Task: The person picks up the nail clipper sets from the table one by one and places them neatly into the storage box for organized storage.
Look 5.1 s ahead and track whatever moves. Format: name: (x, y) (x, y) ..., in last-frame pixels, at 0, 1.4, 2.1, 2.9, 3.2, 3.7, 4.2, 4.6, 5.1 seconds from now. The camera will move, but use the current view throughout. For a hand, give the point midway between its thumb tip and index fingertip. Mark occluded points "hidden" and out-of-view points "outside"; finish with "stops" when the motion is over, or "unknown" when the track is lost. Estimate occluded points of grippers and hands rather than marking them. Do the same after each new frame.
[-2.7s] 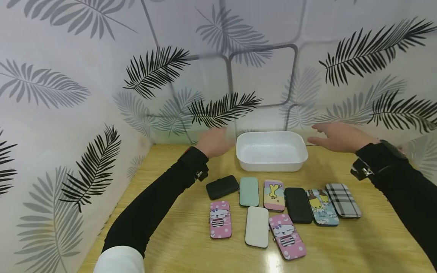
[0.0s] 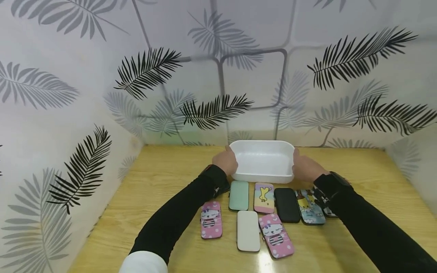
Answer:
plaid nail clipper case: (328, 209) (328, 199) (330, 185) (282, 155) (277, 161) (278, 165) stops
right hand: (291, 155) (309, 191) (316, 183) (272, 155) (270, 160) (272, 165) (270, 165) (286, 164) (294, 202)

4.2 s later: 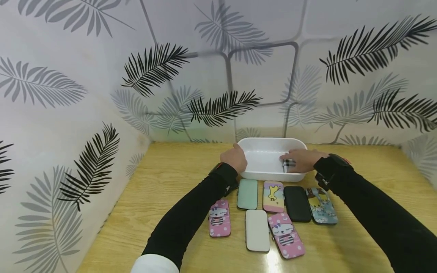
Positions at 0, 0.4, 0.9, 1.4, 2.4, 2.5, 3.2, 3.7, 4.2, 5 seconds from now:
blue and yellow cartoon nail clipper case: (322, 206) (322, 206) (319, 208) (321, 192) (274, 155) (273, 157) (269, 163) (271, 164) stops
right hand: (278, 163) (296, 163) (304, 201) (306, 188) (264, 154) (262, 155) (259, 164) (263, 164) (264, 165) (272, 163)

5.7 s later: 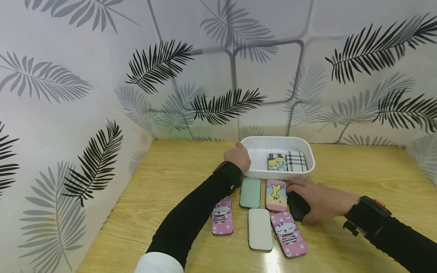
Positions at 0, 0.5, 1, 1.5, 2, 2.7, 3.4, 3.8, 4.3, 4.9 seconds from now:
black nail clipper case: (298, 204) (299, 205) (303, 196) (289, 167) (267, 154) (255, 160) (256, 163) (257, 163) (261, 161) (261, 161)
right hand: (288, 200) (289, 201) (292, 195) (278, 167) (259, 153) (250, 162) (250, 164) (250, 163) (263, 160) (304, 155)

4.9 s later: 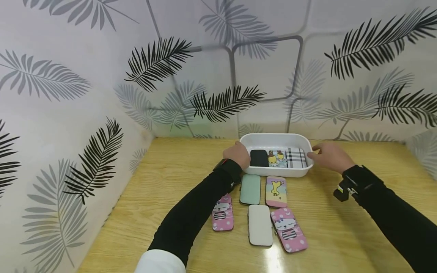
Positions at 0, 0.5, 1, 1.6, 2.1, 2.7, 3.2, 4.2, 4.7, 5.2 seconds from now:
pink cartoon cat nail clipper case: (289, 230) (289, 230) (289, 230) (289, 230) (296, 235) (297, 209) (291, 156) (298, 159) stops
left hand: (241, 148) (242, 150) (261, 154) (294, 218) (296, 227) (299, 205) (292, 155) (299, 157) (299, 157) (296, 153)

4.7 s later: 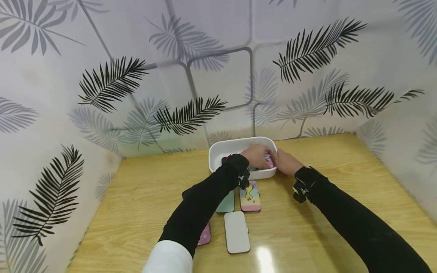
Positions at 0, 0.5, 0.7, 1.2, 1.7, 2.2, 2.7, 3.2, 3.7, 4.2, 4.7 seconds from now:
white nail clipper case: (237, 232) (237, 232) (237, 232) (237, 232) (240, 234) (242, 221) (244, 189) (248, 156) (250, 154) (249, 158) (251, 162)
left hand: (267, 158) (263, 155) (256, 160) (245, 213) (243, 227) (248, 215) (253, 187) (254, 156) (253, 153) (250, 157) (253, 160)

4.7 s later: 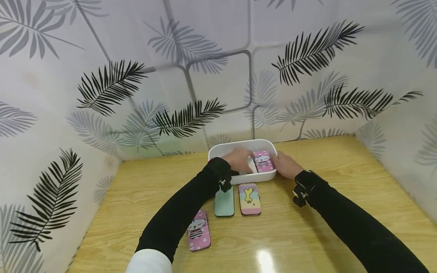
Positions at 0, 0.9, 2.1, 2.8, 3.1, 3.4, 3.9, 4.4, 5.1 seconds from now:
left hand: (253, 163) (250, 160) (247, 161) (247, 162) (243, 160) (243, 160) (243, 160) (242, 160) (257, 197)

